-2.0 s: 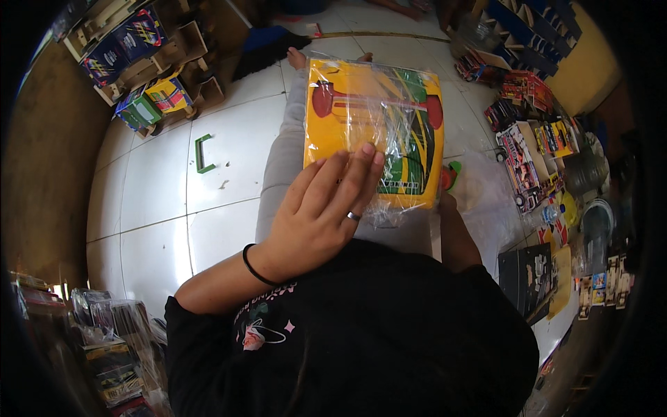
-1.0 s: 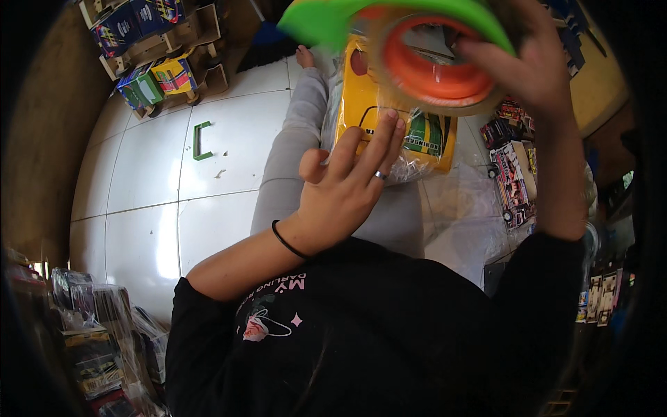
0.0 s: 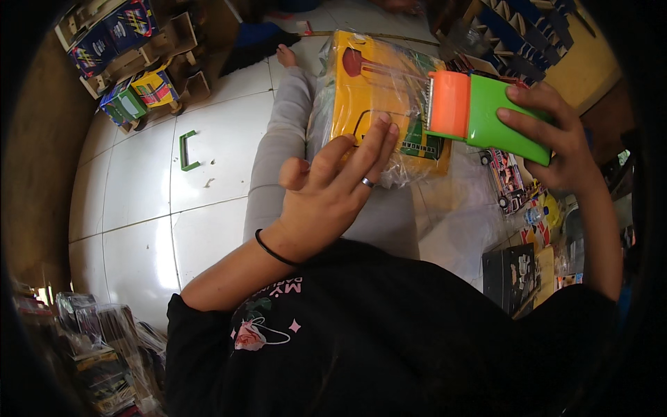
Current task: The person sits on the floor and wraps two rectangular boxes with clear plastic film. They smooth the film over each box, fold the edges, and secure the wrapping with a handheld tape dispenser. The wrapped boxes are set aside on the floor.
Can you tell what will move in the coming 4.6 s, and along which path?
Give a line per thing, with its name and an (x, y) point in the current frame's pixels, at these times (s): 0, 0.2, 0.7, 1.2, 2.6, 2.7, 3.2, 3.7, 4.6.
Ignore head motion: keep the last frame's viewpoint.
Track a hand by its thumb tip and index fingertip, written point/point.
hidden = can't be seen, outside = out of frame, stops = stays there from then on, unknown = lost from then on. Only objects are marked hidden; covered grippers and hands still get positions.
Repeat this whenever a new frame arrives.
yellow toy bus box in clear plastic wrap: (384, 106) (382, 107) (363, 109) (363, 117) (360, 92) (363, 90) (362, 87) stops
green and orange tape dispenser: (485, 113) (502, 132) (465, 144) (409, 182) (428, 172) stops
left hand: (353, 170)/(383, 129) (347, 169)/(372, 128) (331, 195)/(342, 137) (418, 106)/(404, 95) (292, 54)/(280, 43) (297, 54)/(276, 41) (307, 54)/(267, 29) (306, 59)/(269, 25) (360, 144)/(377, 88)
right hand: (528, 145)/(503, 116) (534, 161)/(516, 135) (487, 180)/(468, 170) (415, 181)/(417, 169) outside outside outside outside (377, 48)/(359, 27)

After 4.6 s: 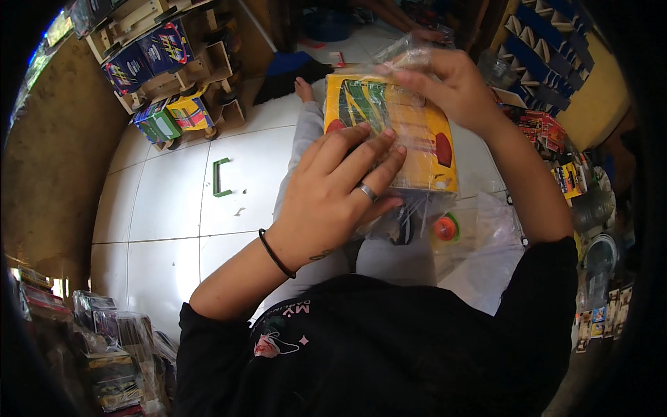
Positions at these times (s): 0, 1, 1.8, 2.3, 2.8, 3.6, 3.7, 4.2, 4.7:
yellow toy bus box in clear plastic wrap: (391, 144) (389, 154) (391, 155) (388, 157) (399, 180) stops
green and orange tape dispenser: (446, 227) (446, 227) (520, 133) (537, 104) (592, 159) (599, 238) (602, 230) hidden (574, 233)
loose clear plastic bag: (482, 235) (482, 235) (482, 235) (477, 178) (470, 183) (431, 177) (444, 178) (533, 257) (482, 242)
left hand: (387, 203)/(405, 154) (380, 206)/(406, 147) (378, 209)/(396, 171) (380, 211)/(396, 172) (517, 162)/(512, 75) (500, 88)/(487, 75) (499, 86)/(485, 74) (602, 218)/(600, 215) (475, 357)/(492, 329)
right hand: (408, 105)/(391, 80) (492, 191)/(476, 166) (527, 148)/(527, 134) (555, 101)/(545, 74) (609, 151)/(594, 106) (615, 226)/(606, 189) (618, 224)/(611, 191) unknown

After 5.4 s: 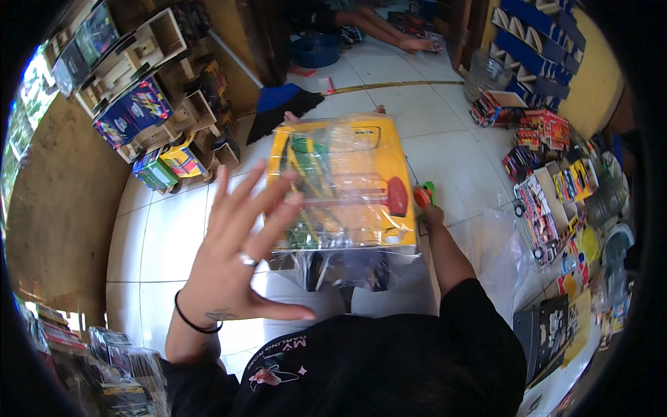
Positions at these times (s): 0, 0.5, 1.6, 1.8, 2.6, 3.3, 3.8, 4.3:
yellow toy bus box in clear plastic wrap: (342, 192) (346, 202) (339, 206) (339, 197) (342, 226) (331, 259) (329, 258) (330, 243)
green and orange tape dispenser: (423, 196) hidden (421, 201) (420, 201) (232, 224) (258, 279) (483, 287) (448, 205)
left hand: (312, 310)/(301, 195) (341, 270)/(339, 217) (327, 269)/(342, 233) (335, 262)/(347, 226) (339, 271)/(350, 227) (334, 289)/(349, 256) (328, 290)/(337, 273) (362, 371)/(365, 327)
right hand: (424, 202)/(427, 204) (335, 128)/(318, 76) (422, 204)/(433, 201) (418, 211)/(429, 210) (292, 196)/(191, 134) (407, 236)/(286, 219) (534, 282)/(503, 274) (454, 202)/(454, 183)

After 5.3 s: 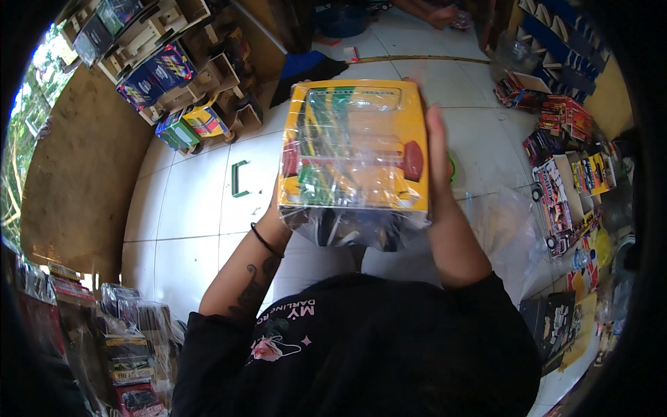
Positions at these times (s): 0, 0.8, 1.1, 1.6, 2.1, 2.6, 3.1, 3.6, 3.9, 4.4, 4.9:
yellow toy bus box in clear plastic wrap: (354, 156) (305, 106) (269, 149) (295, 187) (298, 193) (299, 187) (362, 190) (354, 210) stops
left hand: (289, 140)/(329, 142) (330, 120)/(261, 74) (361, 211)/(348, 175) (282, 296)/(298, 287) (172, 174)/(195, 162) (260, 165)/(280, 183) (310, 169)/(339, 170) (308, 259)/(284, 202) (331, 242)/(331, 221) (322, 230)/(320, 228) (325, 228)/(318, 220)
right hand: (430, 110)/(393, 96) (353, 45)/(329, 76) (281, 94)/(295, 107) (263, 214)/(251, 172) (384, 139)/(395, 124) (323, 205)/(350, 183) (394, 146)/(369, 144) (420, 248)/(430, 187) (397, 213)/(402, 209) (402, 224)/(406, 223) (392, 219)/(397, 214)

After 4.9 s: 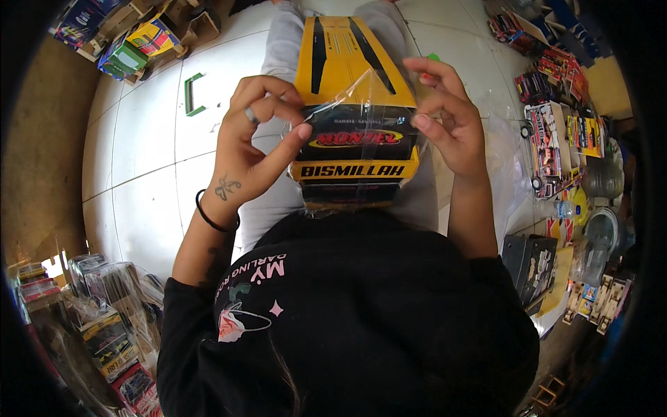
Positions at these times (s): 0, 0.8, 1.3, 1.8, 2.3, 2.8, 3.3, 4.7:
yellow toy bus box in clear plastic wrap: (354, 113) (355, 128) (349, 130) (352, 137) (352, 138) (355, 136) (349, 136) (350, 134)
left hand: (316, 132)/(305, 121) (367, 101)/(360, 94) (351, 103)/(354, 101) (368, 115)/(355, 98) (363, 124)/(355, 102) (371, 109)/(368, 101) (356, 78)/(366, 86) (362, 105)/(355, 94)
right hand: (408, 123)/(413, 117) (380, 91)/(382, 92) (377, 109)/(358, 67) (384, 116)/(376, 96) (389, 118)/(376, 92) (400, 76)/(397, 39) (390, 104)/(376, 75) (380, 122)/(385, 108)

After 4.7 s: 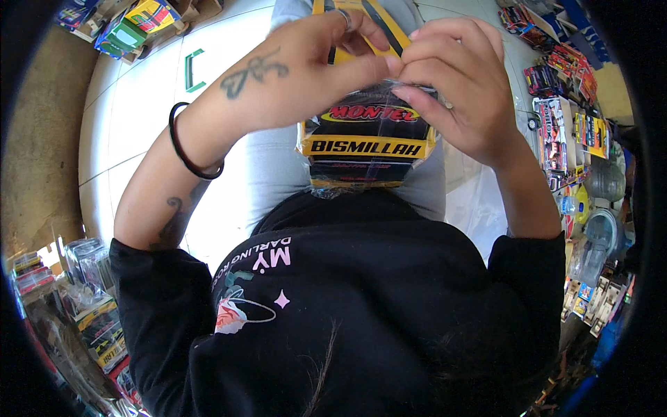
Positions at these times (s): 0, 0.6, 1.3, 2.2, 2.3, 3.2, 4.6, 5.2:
yellow toy bus box in clear plastic wrap: (367, 106) (369, 108) (378, 111) (372, 113) (367, 112) (378, 110) (370, 122) (376, 112)
left hand: (384, 74)/(375, 63) (386, 77)/(379, 72) (370, 99)/(369, 88) (376, 95)/(371, 86) (373, 90)/(373, 93) (360, 105)/(358, 100) (350, 103)/(355, 95) (350, 105)/(351, 100)
right hand: (402, 95)/(409, 80) (405, 86)/(411, 70) (427, 98)/(435, 84) (406, 98)/(409, 79) (403, 106)/(405, 81) (437, 108)/(443, 73) (394, 107)/(396, 100) (430, 101)/(433, 85)

